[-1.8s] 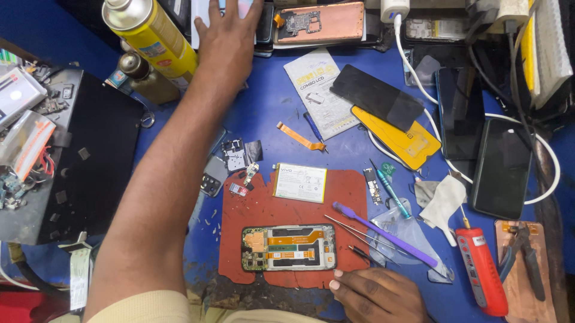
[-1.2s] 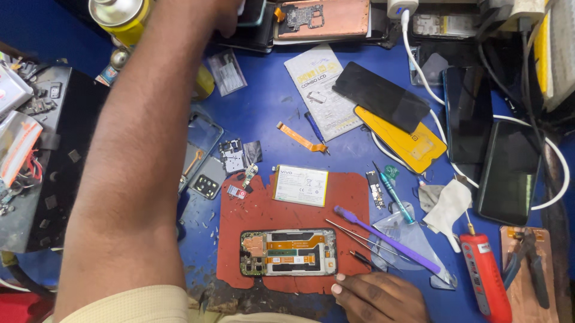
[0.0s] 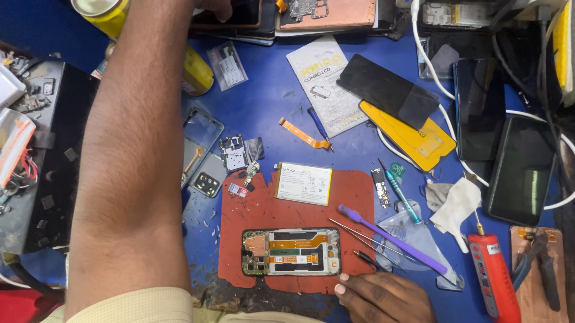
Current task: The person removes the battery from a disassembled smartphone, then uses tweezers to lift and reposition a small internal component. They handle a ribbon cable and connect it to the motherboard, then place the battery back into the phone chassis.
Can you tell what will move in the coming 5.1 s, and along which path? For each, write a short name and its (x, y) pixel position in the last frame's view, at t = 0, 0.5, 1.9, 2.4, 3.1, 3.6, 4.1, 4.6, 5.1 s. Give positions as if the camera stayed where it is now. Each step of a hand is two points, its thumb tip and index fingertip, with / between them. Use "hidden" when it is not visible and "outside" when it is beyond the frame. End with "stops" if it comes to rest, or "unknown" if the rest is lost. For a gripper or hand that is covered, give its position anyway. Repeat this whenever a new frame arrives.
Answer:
orange ribbon cable: hidden hidden hidden hidden (329, 24) (322, 264) (315, 292) (312, 293) (311, 302)
left hand: (222, 19)/outside (248, 40)/(241, 9) outside outside (283, 15)/(278, 22) (269, 261)/(270, 257) (251, 292)/(267, 290) (279, 309)/(281, 307) outside
right hand: (344, 296)/(342, 290) (344, 297)/(342, 290) (349, 303)/(345, 293) (350, 304)/(347, 294) (350, 309)/(348, 302) (364, 319)/(362, 289) (345, 284)/(341, 260) (325, 287)/(326, 263) (322, 286)/(338, 256)

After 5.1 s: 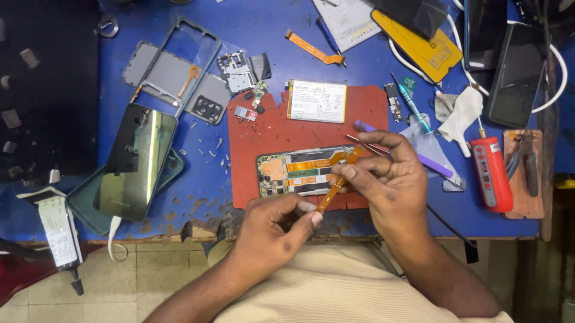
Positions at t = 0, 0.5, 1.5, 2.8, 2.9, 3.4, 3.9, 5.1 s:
orange ribbon cable: (338, 184) (343, 194) (341, 211) (377, 150) (374, 147) (352, 131) (357, 126) (361, 128)
orange ribbon cable: (314, 164) (314, 164) (314, 164) (314, 164) (314, 164) (314, 164) (314, 164) (328, 169)
opened smartphone chassis: (307, 171) (307, 171) (307, 171) (317, 175) (316, 174) (315, 178) stops
left hand: (316, 216)/(313, 218) (301, 213)/(302, 213) (311, 225)/(308, 214) (293, 169)/(290, 163) (293, 170)/(289, 163) (293, 172)/(290, 163) (290, 170)/(289, 164) (296, 175)/(293, 167)
right hand: (349, 167)/(363, 137) (346, 178)/(362, 144) (366, 200)/(381, 188) (393, 159)/(389, 153) (392, 156)/(382, 150) (354, 160)/(355, 135) (356, 162)/(355, 130) (359, 170)/(360, 134)

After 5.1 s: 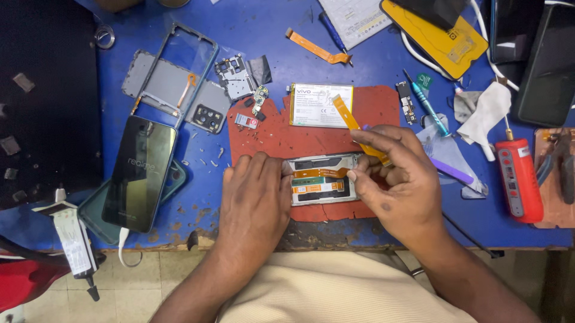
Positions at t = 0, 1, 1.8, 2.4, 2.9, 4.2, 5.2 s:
orange ribbon cable: (357, 131) (348, 167) (332, 172) (332, 172) (331, 172) (334, 173) (338, 172)
orange ribbon cable: (323, 172) (376, 71) stops
left hand: (288, 181)/(285, 173) (274, 194)/(276, 177) (285, 208)/(293, 183) (290, 205)/(294, 178) (297, 206)/(295, 178) (297, 207)/(297, 181) (292, 209)/(297, 179)
right hand: (354, 175)/(355, 138) (363, 167)/(355, 157) (348, 174)/(339, 165) (347, 175)/(338, 165) (346, 176)/(338, 165) (349, 177)/(342, 167) (358, 184)/(354, 158)

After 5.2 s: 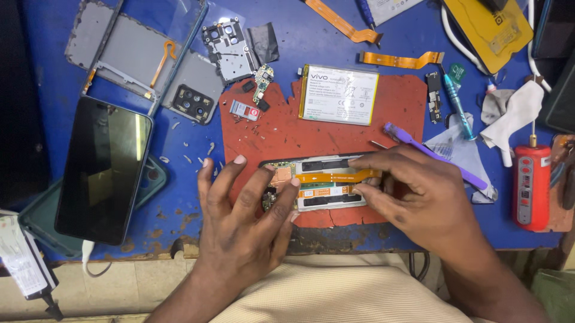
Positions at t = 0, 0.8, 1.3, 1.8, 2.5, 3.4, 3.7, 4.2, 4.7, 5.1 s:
right hand: (362, 191)/(360, 162) (350, 191)/(348, 168) (350, 191)/(349, 167) (351, 188)/(351, 167) (351, 190)/(349, 169) (350, 189)/(351, 168) (350, 190)/(351, 169) (350, 189)/(351, 169) (350, 189)/(351, 168) (355, 183)/(356, 163)

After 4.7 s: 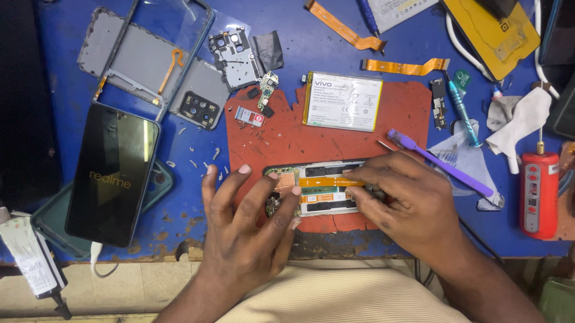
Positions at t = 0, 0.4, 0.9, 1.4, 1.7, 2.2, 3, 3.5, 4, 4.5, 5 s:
orange ribbon cable: (342, 181) (345, 178) (340, 182) (338, 184) (338, 184) (339, 182) (338, 180) (354, 173) (360, 187) (346, 183) (334, 180)
left hand: (291, 222)/(297, 194) (287, 221)/(291, 197) (290, 221)/(294, 197) (296, 219)/(298, 192) (293, 219)/(296, 191) (294, 217)/(298, 190) (294, 216)/(297, 188) (280, 218)/(276, 191) (281, 220)/(276, 191) (277, 219)/(281, 194) (288, 217)/(294, 192)
right hand: (353, 192)/(354, 171) (358, 186)/(359, 166) (354, 188)/(355, 168) (350, 192)/(350, 172) (350, 191)/(352, 171) (351, 190)/(353, 170) (350, 188)/(352, 169) (374, 179)/(371, 171) (381, 184)/(374, 189) (372, 193)/(367, 177) (363, 188)/(355, 174)

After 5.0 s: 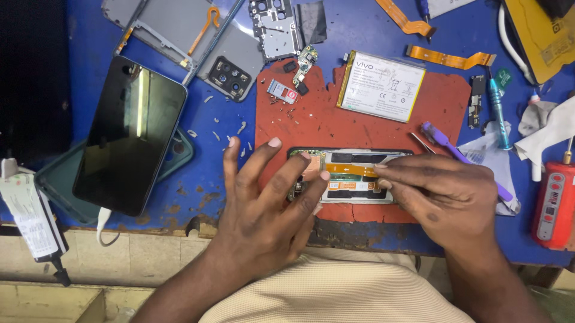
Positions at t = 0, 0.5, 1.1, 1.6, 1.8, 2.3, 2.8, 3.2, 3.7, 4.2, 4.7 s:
orange ribbon cable: (365, 170) (365, 171) (368, 172) (368, 168) (370, 168) (367, 175) (383, 159) (383, 160) (371, 160) (351, 164) (359, 160)
small green circuit board: (305, 64) (305, 64) (305, 64) (305, 64) (305, 64) (305, 64) (305, 64) (305, 64) (305, 64) (307, 60) (455, 82)
left hand: (312, 205)/(324, 179) (314, 205)/(323, 179) (315, 204)/(322, 180) (315, 201)/(325, 172) (317, 195)/(325, 163) (330, 199)/(338, 164) (368, 187)/(394, 165) (364, 187)/(393, 166) (361, 189)/(382, 166) (343, 203)/(352, 170) (356, 184)/(379, 158)
right hand: (393, 182)/(387, 166) (392, 181)/(387, 166) (389, 182)/(385, 167) (389, 180)/(385, 162) (388, 177)/(385, 161) (405, 181)/(403, 159) (447, 164)/(450, 145) (476, 159)/(477, 146) (466, 120)/(471, 103) (295, 80)/(318, 50) (440, 101)/(460, 68)

